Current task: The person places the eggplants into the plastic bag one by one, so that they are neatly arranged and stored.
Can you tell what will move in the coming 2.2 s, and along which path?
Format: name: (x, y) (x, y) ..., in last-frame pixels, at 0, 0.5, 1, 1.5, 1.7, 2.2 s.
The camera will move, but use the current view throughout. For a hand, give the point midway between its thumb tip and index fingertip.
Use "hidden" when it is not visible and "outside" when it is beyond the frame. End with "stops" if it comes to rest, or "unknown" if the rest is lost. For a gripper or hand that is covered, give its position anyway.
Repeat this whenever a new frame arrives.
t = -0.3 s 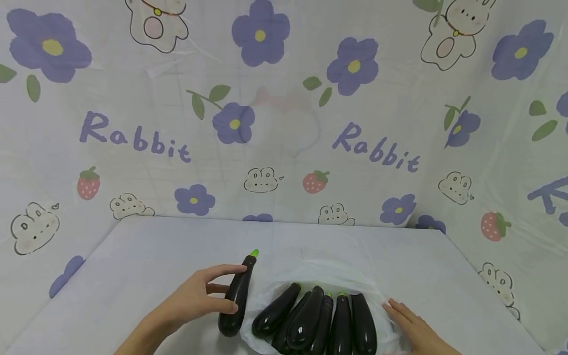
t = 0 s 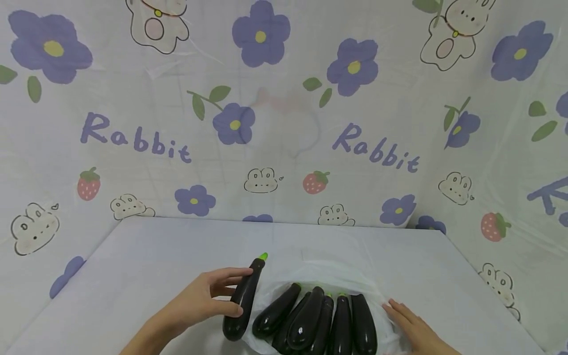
dark purple eggplant with green stem: (243, 300) (248, 302) (251, 310) (268, 319) (276, 320) (284, 310)
left hand: (256, 278) (259, 281) (262, 287) (275, 297) (281, 297) (296, 289)

